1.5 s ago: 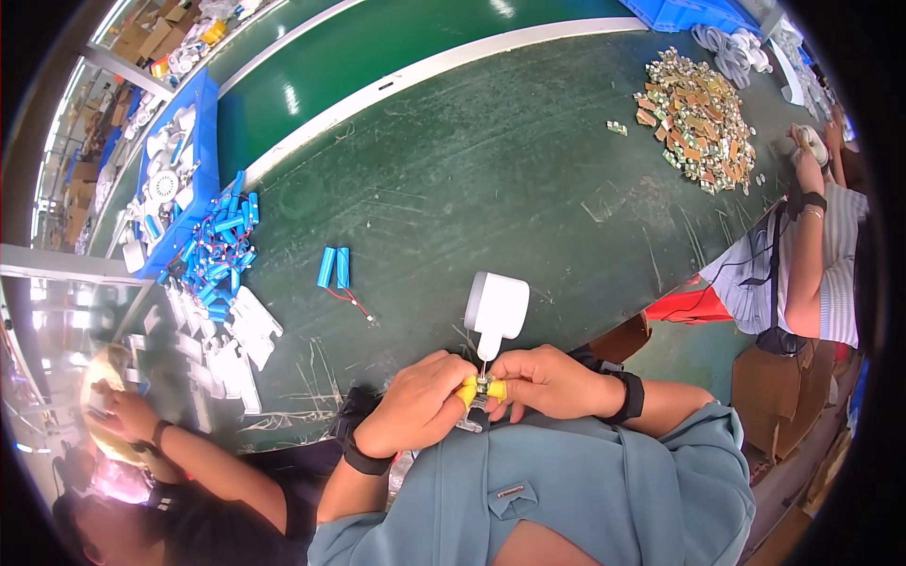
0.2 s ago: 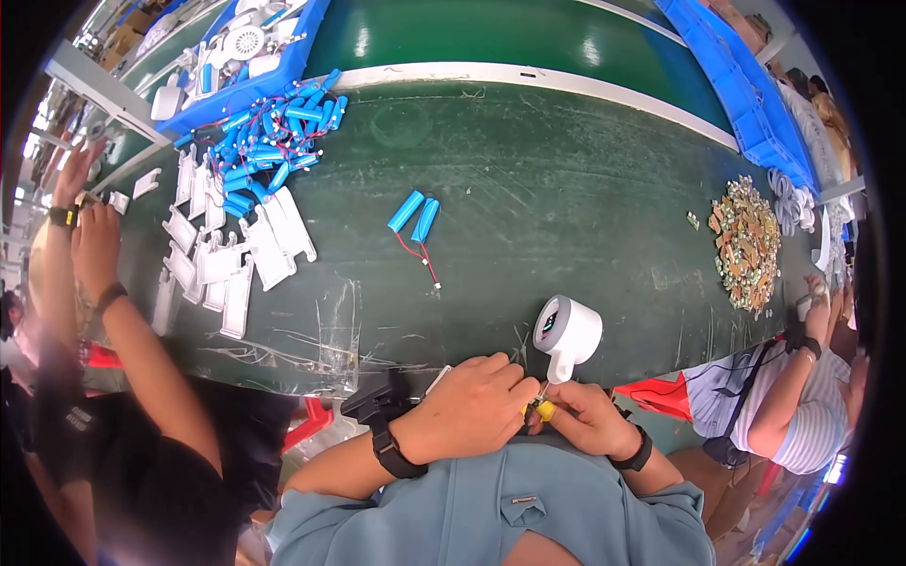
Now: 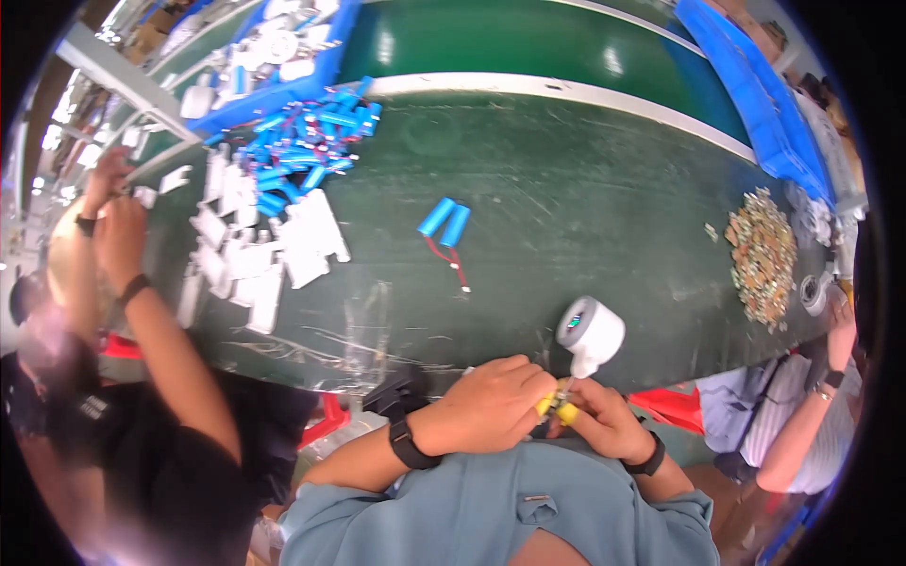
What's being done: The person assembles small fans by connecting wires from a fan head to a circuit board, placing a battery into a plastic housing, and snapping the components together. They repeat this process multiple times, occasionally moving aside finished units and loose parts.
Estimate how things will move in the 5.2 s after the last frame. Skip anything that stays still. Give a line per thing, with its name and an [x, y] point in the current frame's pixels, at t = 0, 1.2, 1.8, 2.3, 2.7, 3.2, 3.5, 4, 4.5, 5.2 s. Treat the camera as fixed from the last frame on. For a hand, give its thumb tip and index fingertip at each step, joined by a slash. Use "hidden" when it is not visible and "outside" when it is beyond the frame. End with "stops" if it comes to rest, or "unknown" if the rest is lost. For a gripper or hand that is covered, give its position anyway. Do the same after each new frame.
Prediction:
white fan head with circuit board: [590, 333] [171, 182] hidden hidden hidden hidden hidden hidden hidden hidden
white fan head with circuit board: hidden [676, 151] [647, 150] [490, 253] [490, 253] [545, 270] [585, 306] stops
blue battery with wire: [436, 216] [436, 216] [436, 216] [436, 216] [439, 228] [423, 271] [416, 334] stops
blue battery with wire: [454, 226] [454, 226] [454, 226] [454, 226] [454, 226] [454, 226] [454, 226] [454, 226] [477, 236] [480, 313]
left hand: [534, 406]/[545, 393] [483, 255]/[493, 213] [598, 153]/[595, 154] [442, 327]/[469, 300] [423, 281]/[433, 263] [409, 282]/[417, 244] [387, 285]/[400, 245] [415, 270]/[430, 247] [419, 288]/[455, 270] [450, 303]/[458, 286]
right hand: [568, 413]/[554, 397] [549, 392]/[538, 377] [561, 369]/[543, 348] [591, 354]/[602, 311] [603, 269]/[595, 217] [599, 332]/[595, 327] [577, 390]/[567, 384] [566, 393]/[558, 383] stops

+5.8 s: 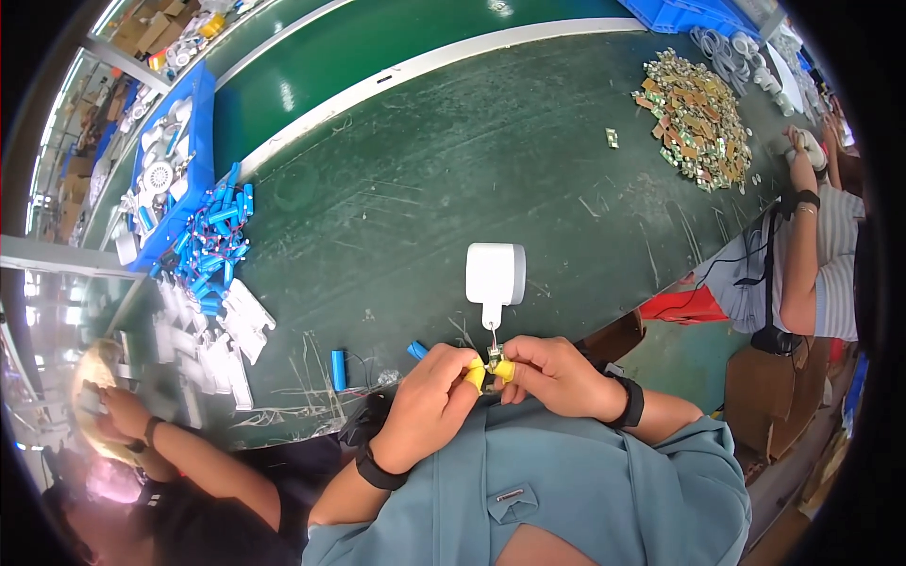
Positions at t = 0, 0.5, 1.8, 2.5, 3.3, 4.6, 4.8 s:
white fan head with circuit board: [495, 275] [496, 286] [453, 297] [483, 287] [510, 243] stops
blue battery with wire: [418, 351] [423, 352] [448, 343] [439, 351] [446, 348] [469, 368] [469, 368]
white plastic housing shell: hidden hidden hidden hidden [402, 289] [463, 370] [463, 369]
left hand: [468, 379]/[474, 361] [475, 385]/[479, 371] [448, 390]/[462, 376] [357, 399]/[354, 374] [325, 330]/[338, 273] [455, 393]/[447, 345] [455, 393]/[449, 345]
right hand: [507, 368]/[495, 371] [507, 376]/[495, 378] [481, 376]/[465, 389] [473, 406]/[458, 377] [480, 362]/[467, 339] [503, 368]/[491, 359] [504, 369]/[491, 361]

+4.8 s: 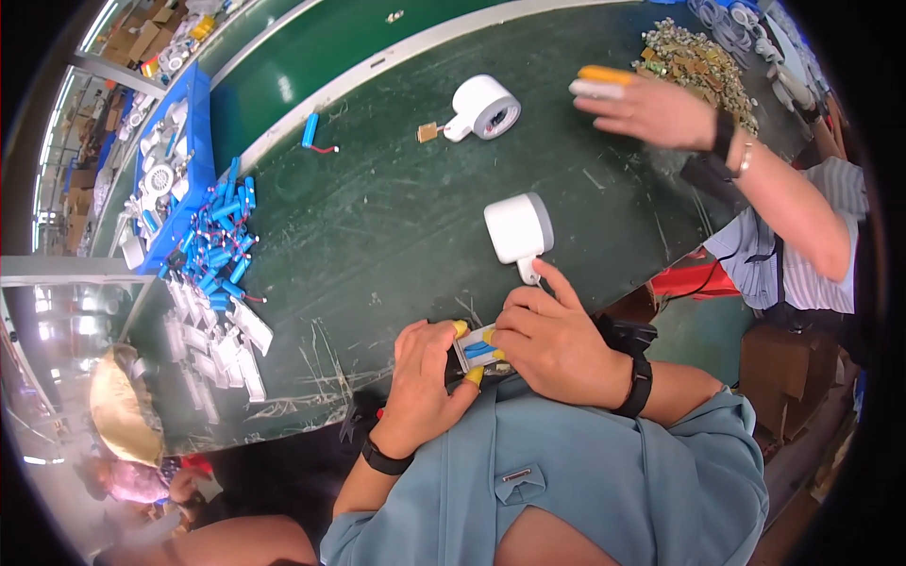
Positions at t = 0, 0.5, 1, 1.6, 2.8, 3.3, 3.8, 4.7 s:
white fan head with circuit board: [518, 228] [515, 232] [235, 363] hidden hidden hidden hidden hidden
white fan head with circuit board: [486, 108] [486, 108] [486, 108] [486, 108] [486, 108] [461, 214] [501, 256] [497, 264]
blue battery with wire: [310, 130] [310, 130] [310, 130] [310, 130] [331, 202] [366, 270] [413, 352] [426, 336]
white plastic housing shell: [474, 351] [315, 369] [200, 372] hidden hidden hidden hidden hidden
left hand: [467, 376]/[459, 327] [541, 341]/[536, 279] [189, 380]/[184, 367] [340, 230]/[313, 181] [347, 247]/[356, 231] [414, 356]/[421, 341] [461, 365]/[463, 348] [470, 370]/[473, 352]
right hand: [516, 350]/[502, 342] [564, 300]/[553, 271] [546, 298]/[533, 282] [540, 303]/[525, 287] [558, 277]/[561, 206] [554, 256]/[549, 219] [511, 351]/[490, 357] [506, 359]/[496, 371]

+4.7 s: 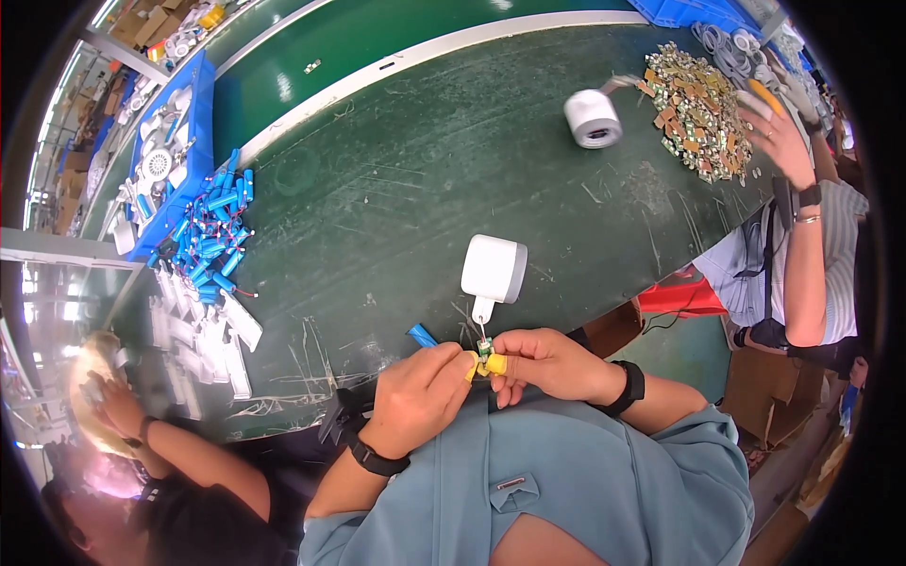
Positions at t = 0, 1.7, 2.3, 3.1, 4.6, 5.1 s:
white fan head with circuit board: [494, 269] [480, 286] [459, 280] [492, 237] [490, 238] [438, 306]
blue battery with wire: [422, 337] hidden hidden [481, 320] [470, 352] hidden
white plastic housing shell: hidden hidden hidden [337, 344] [489, 341] [362, 372]
left hand: [463, 374]/[467, 356] [441, 380]/[455, 363] [434, 375]/[448, 357] [331, 386]/[320, 372] [483, 373]/[464, 313] [355, 368]/[371, 316]
right hand: [498, 364]/[488, 376] [485, 372]/[468, 383] [470, 369]/[453, 378] [503, 341]/[497, 311] [559, 321]/[544, 299] [553, 302]/[541, 281]

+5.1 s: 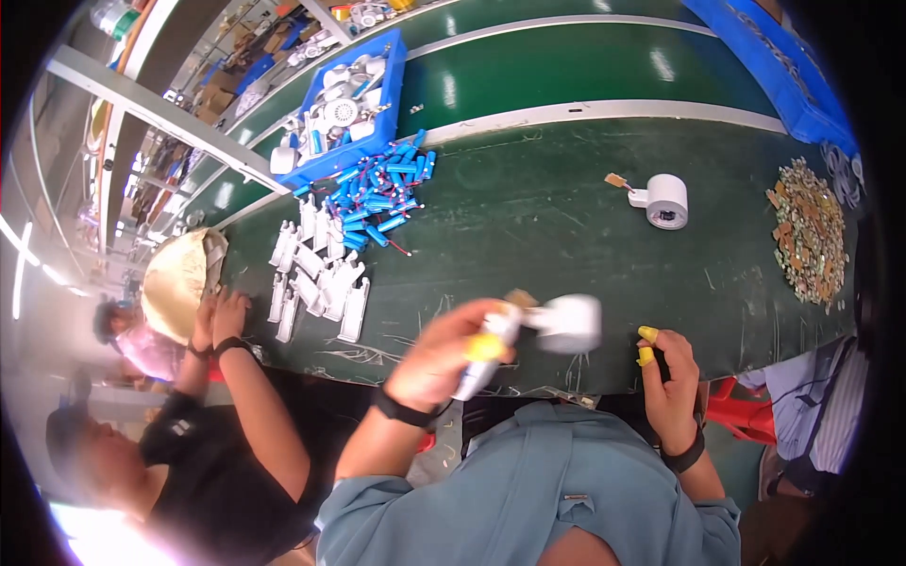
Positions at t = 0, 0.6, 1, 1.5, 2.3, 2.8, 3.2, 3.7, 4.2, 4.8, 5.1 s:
white fan head with circuit board: [568, 324] [238, 255] hidden hidden hidden hidden hidden hidden hidden hidden hidden
white plastic housing shell: [486, 354] [254, 263] hidden hidden hidden hidden hidden hidden hidden hidden hidden
white plastic housing shell: hidden hidden [414, 309] [582, 345] [576, 356] [574, 351] [580, 351] stops
white plastic housing shell: hidden hidden [410, 282] [587, 281] [594, 312] [547, 247] [638, 306] [631, 301] [603, 308] [589, 316] [589, 316]
white plastic housing shell: hidden hidden [400, 276] [569, 267] [596, 299] [572, 271] [530, 242] [545, 261] [564, 277] stops
left hand: [490, 345]/[512, 311] [300, 266]/[284, 256] [415, 335]/[400, 303] [531, 312]/[549, 292] [552, 337]/[566, 320] [527, 300]/[542, 282] [497, 284]/[511, 257] [530, 361]/[543, 290] [532, 371]/[553, 310] [494, 350]/[502, 317] [467, 311]/[464, 268]
right hand: [650, 359]/[648, 336] [643, 360]/[638, 339] [635, 363]/[632, 340] [607, 380]/[606, 354] [597, 375]/[598, 337] [595, 377]/[595, 343] [608, 380]/[607, 351] [663, 343]/[666, 311] [636, 355]/[639, 317] [627, 368]/[631, 322] [613, 196]/[615, 174]

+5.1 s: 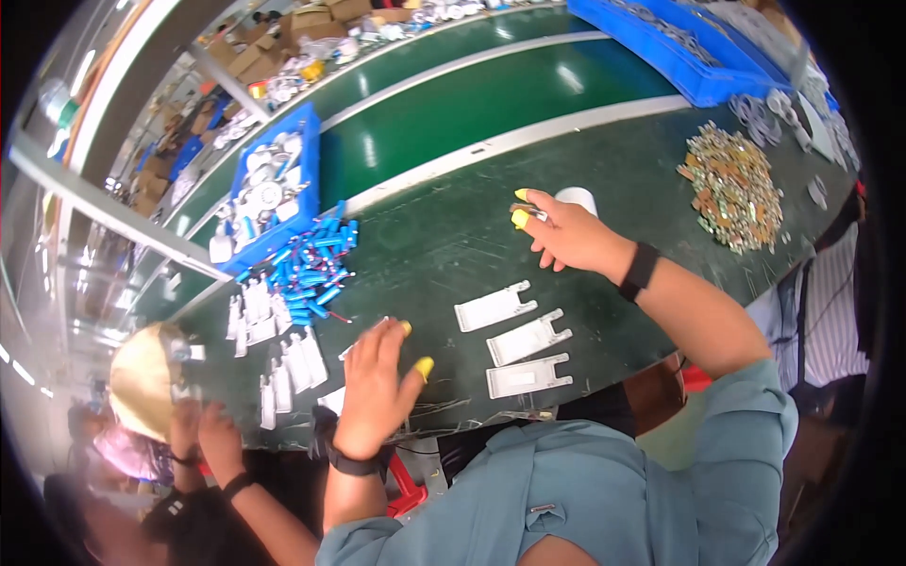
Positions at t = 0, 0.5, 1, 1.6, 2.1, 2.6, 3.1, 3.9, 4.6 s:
white fan head with circuit board: [576, 202] [630, 196] [640, 287] [632, 293] [605, 318] [596, 328] [588, 341] [574, 348] [567, 338]
bunch of blue batteries: [311, 266] [322, 259] [440, 263] [428, 266] stops
left hand: [410, 363]/[397, 325] [342, 273]/[318, 249] [423, 276]/[427, 248] [459, 226]/[468, 209] [517, 413]/[529, 390] [552, 409]/[557, 391] [555, 420]/[560, 405] [533, 429]/[543, 416] [527, 427]/[534, 402]
right hand: [520, 224]/[520, 202] [625, 238]/[613, 226] [620, 343]/[613, 342] [602, 351]/[590, 346] [583, 386]/[572, 393] [581, 399]/[569, 403] [585, 416]/[576, 411] [574, 414]/[555, 423] [566, 407]/[554, 410]

